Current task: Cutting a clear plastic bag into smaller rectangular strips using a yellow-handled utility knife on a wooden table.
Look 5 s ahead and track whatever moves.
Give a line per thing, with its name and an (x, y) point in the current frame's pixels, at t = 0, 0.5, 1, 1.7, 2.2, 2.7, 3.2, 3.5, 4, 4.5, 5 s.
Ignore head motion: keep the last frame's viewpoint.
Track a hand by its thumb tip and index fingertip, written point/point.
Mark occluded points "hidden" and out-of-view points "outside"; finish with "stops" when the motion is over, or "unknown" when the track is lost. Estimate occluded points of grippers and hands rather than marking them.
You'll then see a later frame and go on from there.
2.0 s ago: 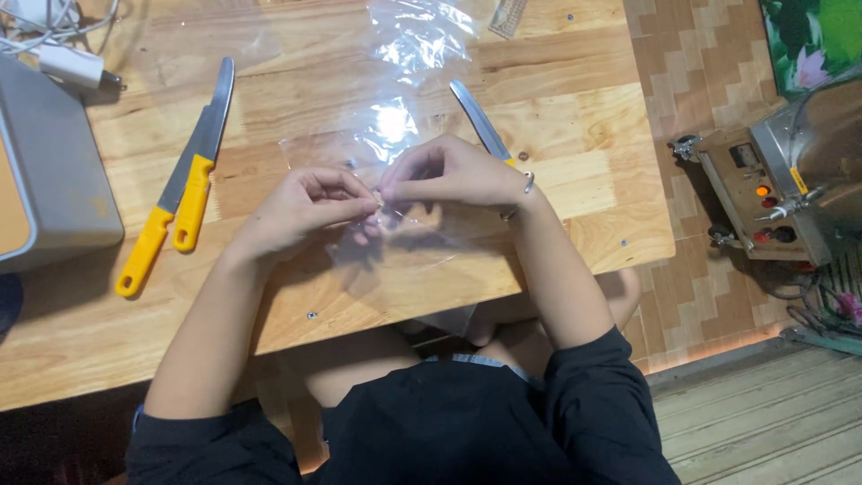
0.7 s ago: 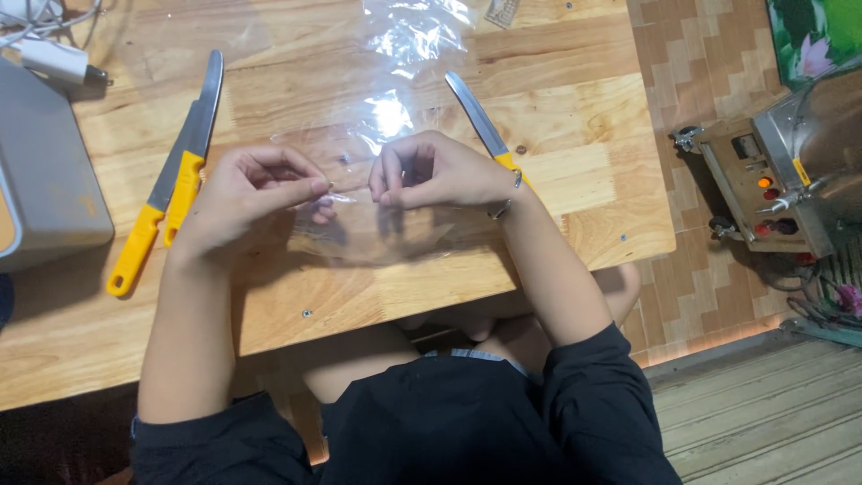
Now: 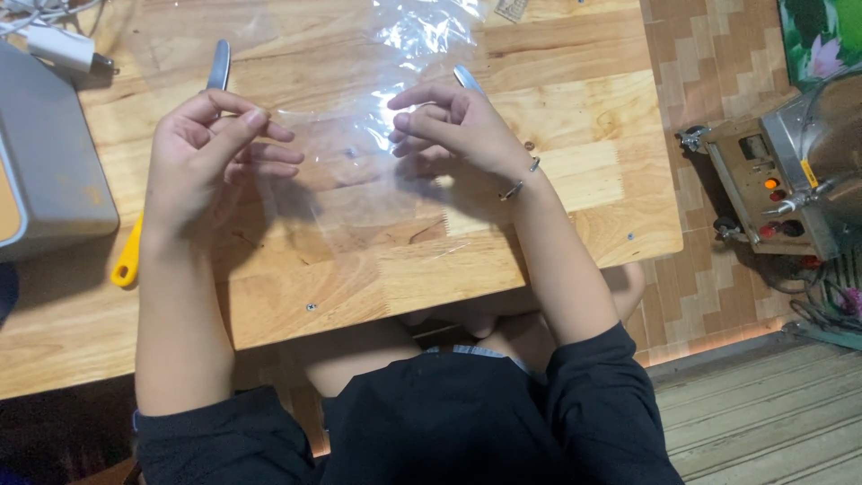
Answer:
clear plastic bag: (334, 168) (352, 202) (352, 194) (361, 150) (361, 167) (391, 217) (386, 221) (375, 212) (354, 203) (340, 169) (340, 165)
left hand: (254, 119)/(260, 117) (306, 139)/(309, 136) (298, 130)/(299, 131) (278, 119)/(278, 116) (294, 147)/(296, 135) (351, 188)/(355, 180) (353, 187)/(355, 179) (341, 180)/(345, 169) (291, 150)/(294, 139) (257, 126)/(255, 118) (252, 124)/(250, 114)
right hand: (402, 125)/(392, 105) (384, 172)/(379, 178) (386, 161)/(380, 163) (422, 84)/(421, 78) (429, 90)/(428, 51) (368, 189)/(371, 183) (366, 195)/(370, 193) (375, 183)/(379, 183) (386, 174)/(393, 178) (406, 149)/(415, 152) (413, 139)/(421, 142)

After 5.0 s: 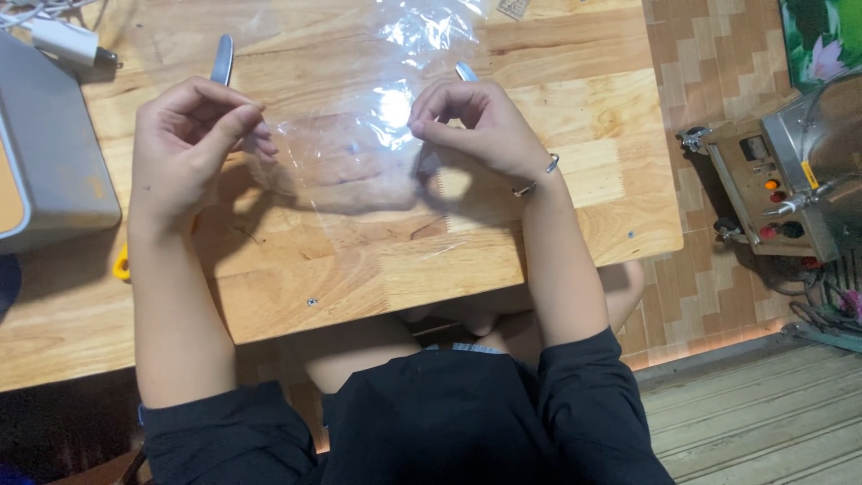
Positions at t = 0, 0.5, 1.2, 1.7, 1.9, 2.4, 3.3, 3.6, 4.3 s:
clear plastic bag: (342, 159) (345, 194) (382, 208) (382, 211) (379, 211) (364, 200) (341, 169) (346, 163) (381, 212)
left hand: (255, 117)/(253, 107) (290, 167)/(294, 160) (352, 168)/(357, 162) (352, 171)/(358, 165) (347, 168)/(354, 162) (315, 147)/(316, 139) (261, 126)/(264, 117) (246, 113)/(245, 104) (347, 172)/(351, 164)
right hand: (416, 134)/(423, 138) (424, 108)/(414, 108) (371, 177)/(376, 169) (369, 178)/(373, 174) (373, 180)/(376, 174) (381, 177)/(385, 173) (417, 167)/(419, 163) (421, 160)/(430, 159) (367, 183)/(370, 177)

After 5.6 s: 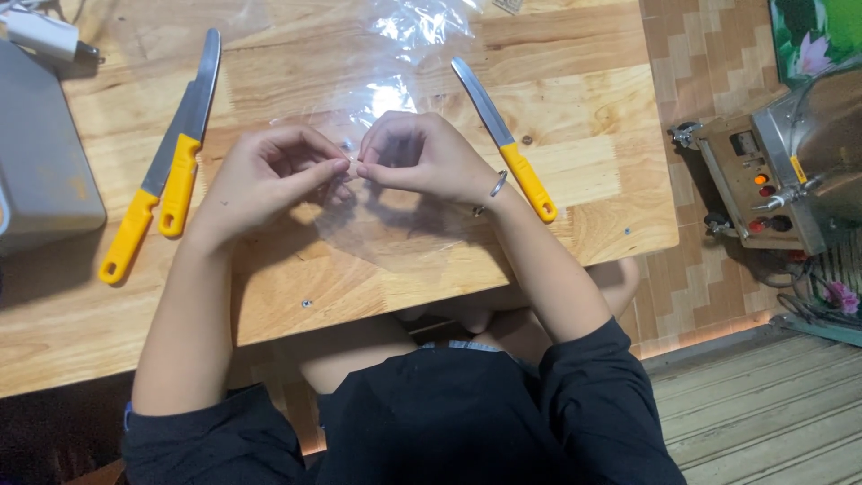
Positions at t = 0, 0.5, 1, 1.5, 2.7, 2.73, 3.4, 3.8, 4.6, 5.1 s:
clear plastic bag: (374, 210) (374, 209) (374, 209) (376, 212) (347, 190) (346, 187) (329, 152) (323, 143) (354, 153) (355, 149)
yellow-handled knife: (504, 140) (504, 140) (504, 140) (504, 140) (504, 140) (504, 140) (504, 140) (504, 140) (512, 167) (515, 241)
left hand: (338, 170)/(341, 158) (335, 168)/(338, 156) (330, 165)/(332, 156) (343, 169)/(346, 161) (299, 138)/(302, 136) (296, 138)/(298, 133) (233, 90)/(236, 88) (213, 76)/(213, 71) (415, 248)/(391, 223) (395, 213)/(393, 212)
right hand: (363, 180)/(366, 173) (364, 179)/(367, 174) (362, 179)/(366, 174) (358, 174)/(359, 170) (371, 171)/(373, 169) (374, 170)/(376, 167) (398, 150)/(398, 150) (406, 145)/(406, 146) (526, 209)/(543, 195) (548, 268)/(556, 241)

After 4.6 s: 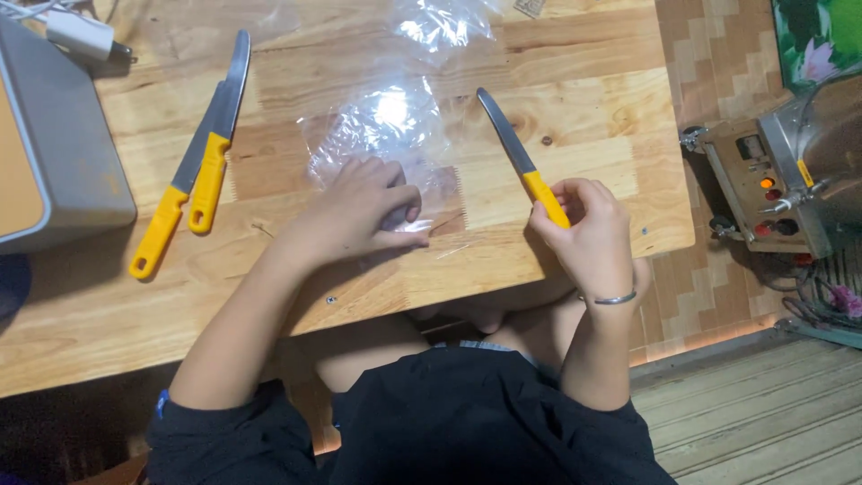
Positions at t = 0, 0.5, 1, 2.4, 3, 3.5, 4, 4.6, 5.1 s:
yellow-handled knife: (525, 166) (526, 239) (488, 228) (483, 190) (480, 194) (472, 232) (489, 228) (507, 237) (493, 225)
left hand: (427, 244)/(404, 219) (409, 209)/(406, 209) (407, 206)/(402, 203) (436, 203)/(358, 110) (443, 212)/(376, 106) (456, 231)/(405, 122) (456, 236)/(419, 130) stops
right hand: (538, 208)/(555, 195) (557, 268)/(565, 240) (509, 255)/(521, 233) (511, 217)/(520, 192) (508, 225)/(515, 200) (496, 269)/(506, 247) (511, 266)/(523, 243) (531, 272)/(542, 250) (516, 259)/(527, 237)

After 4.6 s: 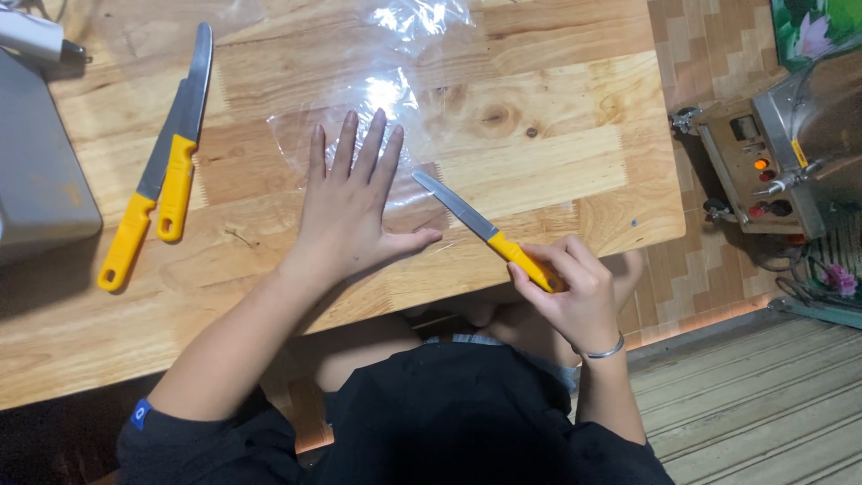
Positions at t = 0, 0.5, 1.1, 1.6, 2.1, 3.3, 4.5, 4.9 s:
clear plastic bag: (354, 143) (356, 144) (353, 143) (352, 142) (350, 142) (351, 141) (372, 147) (362, 159)
yellow-handled knife: (489, 233) (473, 222) (446, 196) (423, 177) (393, 157) (402, 153) (491, 134) (491, 134)
left hand: (438, 234)/(391, 127) (438, 234)/(391, 127) (439, 231)/(394, 123) (436, 231)/(394, 124) (436, 231)/(392, 124) (435, 230)/(387, 124) (336, 128)/(322, 125) (319, 120)/(317, 112)
right hand: (515, 268)/(525, 245) (499, 255)/(510, 232) (477, 229)/(485, 208) (454, 206)/(466, 189) (435, 190)/(445, 171) (443, 181)/(454, 161) (421, 209)/(443, 172) (388, 185)/(420, 128)

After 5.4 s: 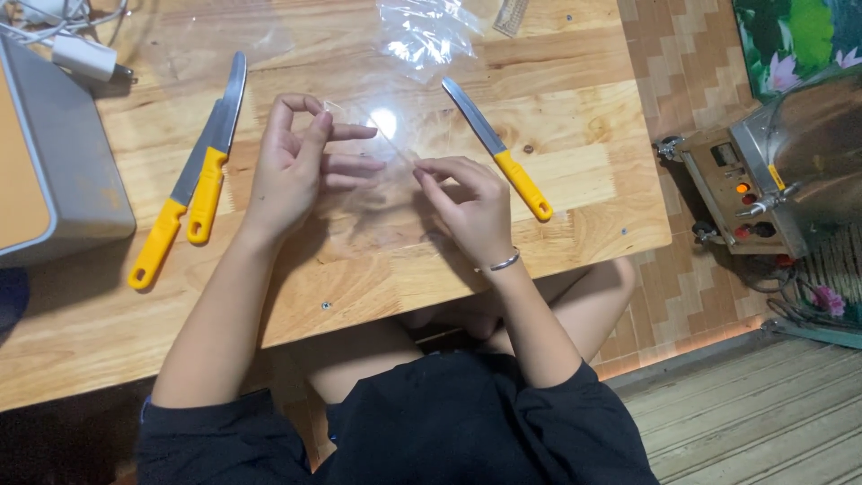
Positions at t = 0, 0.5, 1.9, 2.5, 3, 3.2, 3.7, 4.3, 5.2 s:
clear plastic bag: (366, 175) (366, 165) (369, 153) (357, 159) (353, 153) stops
left hand: (319, 113)/(316, 110) (296, 136)/(320, 117) (308, 143)/(313, 124) (316, 136)/(311, 109) (301, 126)/(304, 112) (299, 125)/(305, 113) (283, 117)/(298, 115) (255, 107)/(291, 116) (262, 112)/(295, 116)
right hand: (421, 177)/(416, 169) (423, 163)/(473, 71) (433, 87)/(389, 40) (366, 116)/(360, 115) (370, 112)/(361, 106) (369, 113)/(362, 106) (371, 110)/(360, 111) stops

